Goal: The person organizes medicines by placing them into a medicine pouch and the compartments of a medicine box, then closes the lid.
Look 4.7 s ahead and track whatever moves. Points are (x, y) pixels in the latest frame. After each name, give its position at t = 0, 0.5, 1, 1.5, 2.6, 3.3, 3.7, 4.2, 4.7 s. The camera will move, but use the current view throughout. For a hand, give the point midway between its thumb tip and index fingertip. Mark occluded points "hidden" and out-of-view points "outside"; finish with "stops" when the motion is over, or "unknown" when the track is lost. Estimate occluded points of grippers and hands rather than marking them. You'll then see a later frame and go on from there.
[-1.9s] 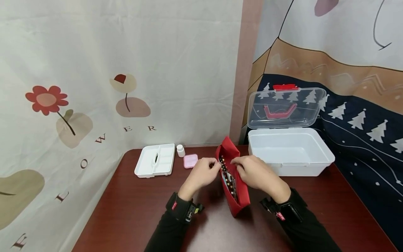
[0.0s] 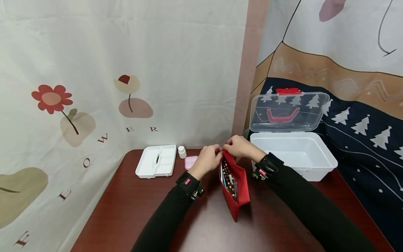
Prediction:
red zippered pouch: (234, 183) (233, 184) (232, 182) (235, 183) (232, 173) (235, 179) (232, 177) (240, 175) (242, 182)
left hand: (223, 153) (222, 154) (223, 160) (222, 171) (237, 203) (226, 152) (225, 146) (218, 160) (216, 178)
right hand: (227, 151) (228, 150) (229, 147) (229, 146) (229, 144) (234, 161) (240, 177) (263, 171) (266, 185)

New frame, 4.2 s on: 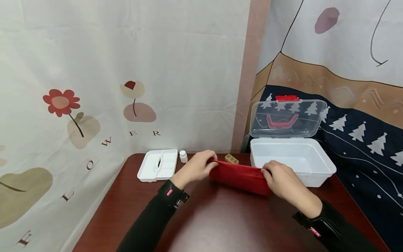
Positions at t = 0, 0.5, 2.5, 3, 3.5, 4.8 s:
red zippered pouch: (240, 178) (242, 186) (288, 156) (287, 157) (284, 161) (279, 160)
left hand: (218, 163) (217, 182) (268, 157) (267, 160) (266, 163) (186, 154)
right hand: (263, 175) (266, 189) unknown

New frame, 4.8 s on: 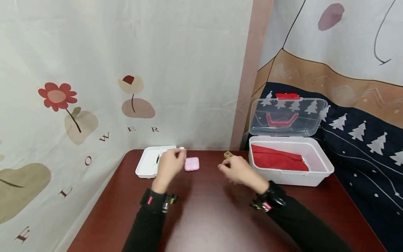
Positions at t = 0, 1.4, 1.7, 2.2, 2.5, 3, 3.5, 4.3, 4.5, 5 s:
white compartment tray: (152, 161) (159, 163) (156, 160) (175, 153) (198, 163) (215, 188) (216, 191) stops
left hand: (186, 151) (137, 173) (134, 172) (152, 157) (178, 162) (194, 192) (194, 193) (191, 179) (190, 167) (190, 168)
right hand: (220, 171) (175, 176) (174, 174) (195, 168) (220, 176) (242, 202) (240, 196) (236, 185) stops

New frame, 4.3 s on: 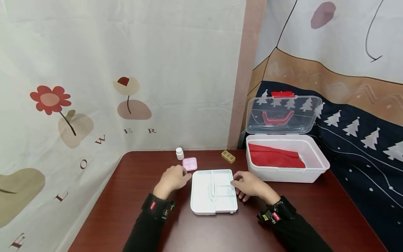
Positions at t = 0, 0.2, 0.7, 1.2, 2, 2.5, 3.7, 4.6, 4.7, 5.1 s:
pink square pill case: (190, 164) (191, 163) (189, 165) (186, 164) (203, 184) (205, 187) (202, 193) stops
small white medicine bottle: (179, 153) (179, 153) (179, 153) (179, 153) (179, 153) (179, 153) (179, 153) (182, 155) (182, 155) (188, 154)
left hand: (189, 179) (188, 167) (188, 169) (185, 168) (200, 188) (199, 192) (201, 178) (180, 153) (180, 153) (187, 155)

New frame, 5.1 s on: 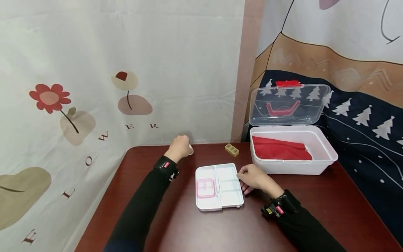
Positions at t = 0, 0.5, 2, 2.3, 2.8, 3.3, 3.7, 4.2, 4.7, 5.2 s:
small white medicine bottle: (191, 149) (214, 160) (230, 195) stops
yellow rectangular pill case: (232, 150) (232, 150) (232, 150) (232, 150) (232, 150) (232, 150) (229, 148) (229, 149) (226, 157) (223, 171)
left hand: (189, 150) (214, 161) (217, 176) (199, 170) (197, 173) stops
right hand: (239, 180) (239, 180) (240, 180) (240, 179) (236, 173) (232, 151) (235, 153) (236, 155) (231, 160) (230, 171)

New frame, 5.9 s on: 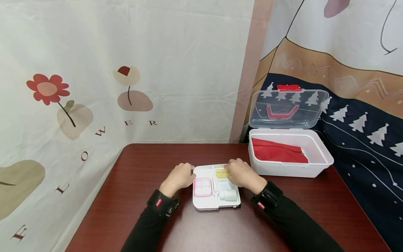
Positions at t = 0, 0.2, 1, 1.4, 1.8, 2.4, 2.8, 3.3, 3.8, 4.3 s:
white compartment tray: (217, 187) (217, 187) (216, 187) (215, 182) (227, 160) (269, 136) (279, 138) (277, 143) stops
pink square pill case: (203, 187) (203, 187) (203, 187) (202, 183) (213, 161) (253, 136) (264, 137) (263, 142) stops
small white medicine bottle: (228, 195) (228, 195) (228, 195) (227, 191) (241, 172) (285, 146) (294, 146) (292, 152) stops
yellow rectangular pill case: (222, 173) (222, 173) (224, 173) (223, 168) (237, 146) (277, 125) (285, 126) (283, 132) stops
left hand: (195, 177) (195, 176) (195, 187) (193, 185) (202, 163) (244, 138) (254, 139) (255, 145) stops
right hand: (228, 173) (228, 170) (236, 180) (236, 176) (251, 154) (294, 130) (304, 132) (301, 137) stops

